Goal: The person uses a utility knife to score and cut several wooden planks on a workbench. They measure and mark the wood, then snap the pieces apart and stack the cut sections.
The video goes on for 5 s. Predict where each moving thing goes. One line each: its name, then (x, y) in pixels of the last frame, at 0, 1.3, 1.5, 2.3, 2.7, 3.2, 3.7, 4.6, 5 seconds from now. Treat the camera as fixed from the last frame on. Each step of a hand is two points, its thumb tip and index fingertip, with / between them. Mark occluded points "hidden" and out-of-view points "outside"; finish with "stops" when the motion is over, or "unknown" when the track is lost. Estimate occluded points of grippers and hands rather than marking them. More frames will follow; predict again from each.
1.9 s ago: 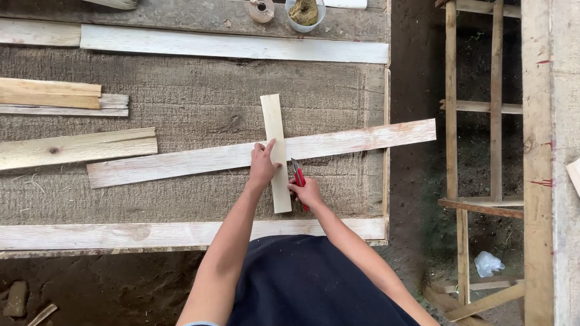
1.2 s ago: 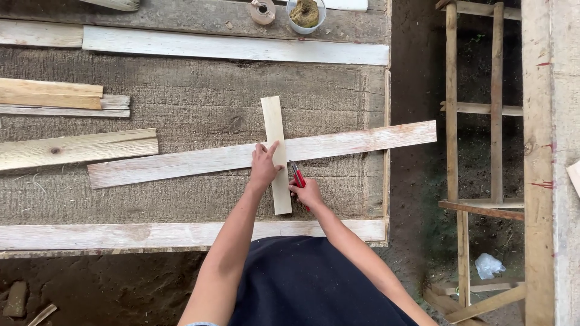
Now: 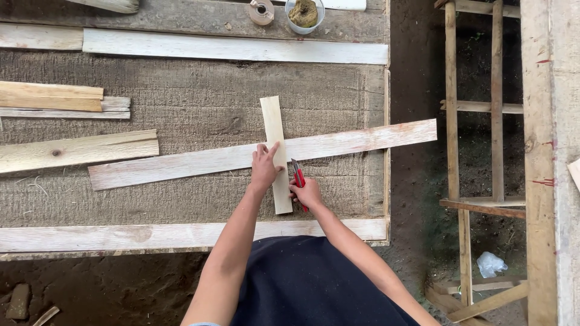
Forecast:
red utility knife: (299, 179) (288, 152) (288, 152) (290, 176) (296, 168) (288, 153) (287, 153) (292, 185) (292, 180)
left hand: (284, 170)/(278, 144) (282, 169)/(279, 143) (282, 168)/(279, 143) (283, 167)/(278, 143) (283, 168)/(277, 142) (281, 169)/(277, 144) (280, 169)/(278, 145) (279, 165)/(268, 142) (289, 165)/(263, 145)
right hand: (289, 186)/(289, 184) (284, 163)/(288, 167) (283, 165)/(288, 169) (286, 189)/(290, 191) (291, 178)/(294, 183) (283, 165)/(286, 172) (282, 167)/(285, 172) (287, 194)/(293, 191) (280, 191)/(283, 187)

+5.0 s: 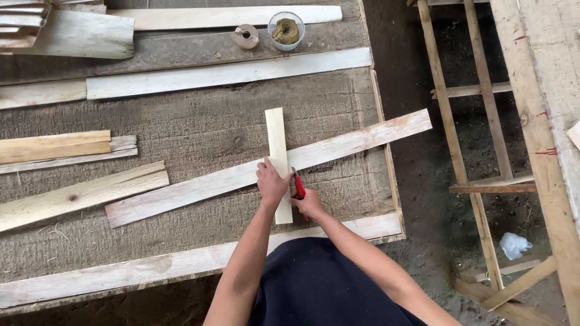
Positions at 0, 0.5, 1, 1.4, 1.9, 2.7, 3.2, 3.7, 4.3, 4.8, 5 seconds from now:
red utility knife: (299, 187) (302, 184) (325, 170) (327, 168) (337, 167) (343, 172) (341, 176) (343, 179) (342, 181) (333, 183) (316, 185)
short pale wooden strip: (279, 166) (258, 148) (213, 130) stops
thin whitish plank with reddish stains: (268, 168) (268, 168) (270, 167) (279, 165) (297, 163) (289, 174) (286, 180) (289, 183) (288, 185) (274, 183) (262, 184)
left hand: (294, 174)/(267, 158) (263, 160)/(250, 142) (275, 183)/(264, 153) (280, 182)/(264, 155) (283, 188)/(276, 157) (276, 197)/(270, 170) (273, 202)/(267, 176) (273, 207)/(270, 180) (276, 206)/(270, 181) (274, 201)/(268, 173) (273, 195)/(266, 168)
right hand: (289, 200)/(291, 196) (290, 180)/(292, 193) (312, 167)/(313, 168) (315, 162)/(321, 163) (329, 163)/(331, 165) (333, 165)/(333, 166) (331, 169)/(331, 170) (333, 173)/(333, 172) (332, 173)/(332, 173) (326, 177)/(323, 180) (310, 186)/(310, 183)

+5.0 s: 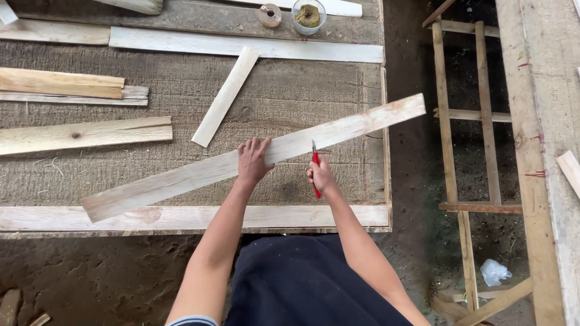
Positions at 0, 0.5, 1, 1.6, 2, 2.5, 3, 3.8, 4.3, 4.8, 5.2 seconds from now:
red utility knife: (315, 163) (290, 149) (282, 146) (281, 144) (280, 145) (281, 146) (281, 146) (280, 149) (282, 154) (286, 167) (300, 191)
right hand: (309, 163)/(309, 161) (290, 154)/(291, 158) (280, 153)/(284, 157) (279, 152)/(283, 156) (279, 152)/(283, 156) (280, 154)/(284, 158) (281, 154)/(284, 158) (279, 157)/(283, 158) (280, 167)/(283, 169) (284, 179)/(287, 180) (292, 185)/(293, 186)

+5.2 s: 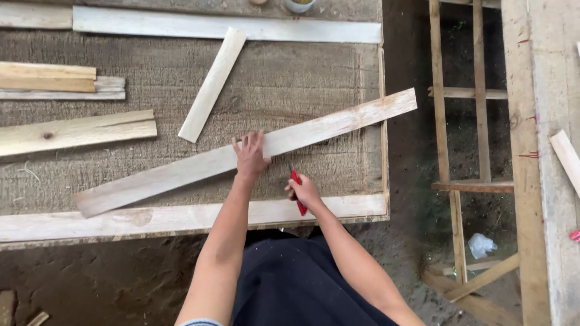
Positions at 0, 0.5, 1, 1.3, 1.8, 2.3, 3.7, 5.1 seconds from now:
red utility knife: (297, 187) (309, 178) (308, 172) (308, 168) (308, 159) (318, 162) (276, 145) (264, 142)
thin whitish plank with reddish stains: (249, 151) (289, 154) (286, 148) (286, 143) (283, 137) (290, 139) (234, 155) (234, 158)
left hand: (272, 159)/(261, 131) (280, 176)/(281, 141) (280, 164)/(279, 131) (280, 161)/(277, 127) (278, 153)/(283, 116) (277, 157)/(279, 128) (256, 146)/(249, 146) (256, 146)/(247, 145)
right hand: (289, 180)/(289, 181) (323, 148)/(316, 157) (328, 137)/(317, 144) (330, 128)/(314, 135) (318, 124)/(318, 125) (318, 129)/(320, 131) (274, 150)/(276, 156) (263, 150)/(268, 154)

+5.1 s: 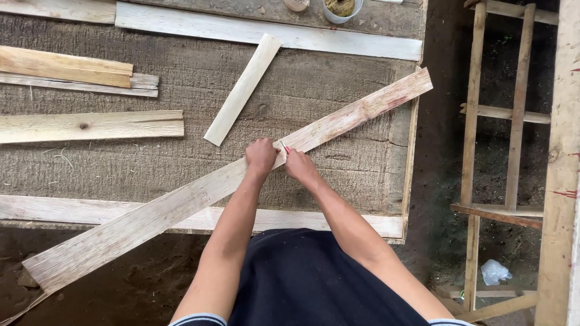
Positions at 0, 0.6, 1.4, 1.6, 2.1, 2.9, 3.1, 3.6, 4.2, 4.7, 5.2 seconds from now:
red utility knife: (287, 151) (297, 168) (330, 192) (339, 197) (355, 198) (405, 207) (399, 214) (393, 221) (398, 220) (405, 217) (458, 212)
thin whitish plank with reddish stains: (256, 164) (355, 118) (357, 117) (360, 113) (378, 137) (396, 150) (387, 150) (390, 148) (386, 151) (408, 154) (374, 202)
whitish plank offcut: hidden (158, 214) (179, 176) stops
left hand: (279, 153)/(270, 152) (278, 153)/(269, 152) (296, 156)/(284, 133) (303, 154)/(291, 131) (334, 194)/(320, 170) (369, 215)/(364, 202) (361, 207)/(353, 196) (361, 206)/(356, 198) (368, 210)/(362, 205) (347, 205)/(349, 200) (294, 209)/(299, 203)
right hand: (286, 160)/(290, 163) (295, 176)/(299, 180) (321, 187)/(320, 190) (331, 192)/(329, 194) (343, 185)/(344, 186) (389, 204)/(396, 202) (387, 213)/(391, 208) (379, 219)/(381, 212) (387, 217)/(388, 211) (394, 208)/(396, 203) (464, 195)/(458, 192)

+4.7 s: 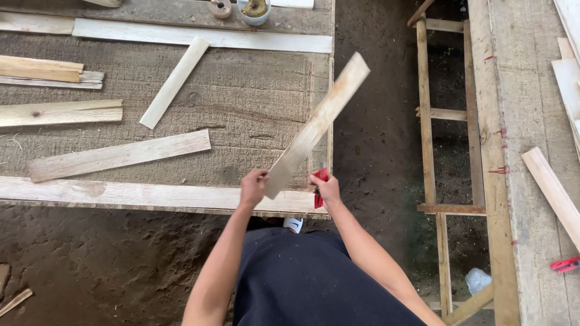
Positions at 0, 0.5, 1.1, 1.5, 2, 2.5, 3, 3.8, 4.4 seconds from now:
red utility knife: (321, 186) (363, 174) (361, 181) (336, 188) (318, 191) (330, 191) (334, 189) (312, 164) (313, 159)
thin whitish plank with reddish stains: (317, 125) (286, 170) (282, 169) (305, 120) (290, 126) (315, 122) (318, 120) (315, 119) (316, 115)
left hand: (268, 178)/(269, 173) (215, 180)/(220, 176) (200, 179)/(193, 172) (228, 198)/(229, 192) (253, 201)/(257, 196) (252, 207)/(252, 201) (250, 205)/(252, 200) (257, 214)/(254, 195) (257, 209)/(256, 190)
right hand: (309, 176)/(312, 173) (362, 155)/(364, 156) (357, 168)/(359, 169) (326, 178)/(332, 179) (303, 190)/(309, 181) (316, 188)/(323, 181) (323, 185)/(326, 180) (302, 169)/(313, 154) (303, 167)/(321, 150)

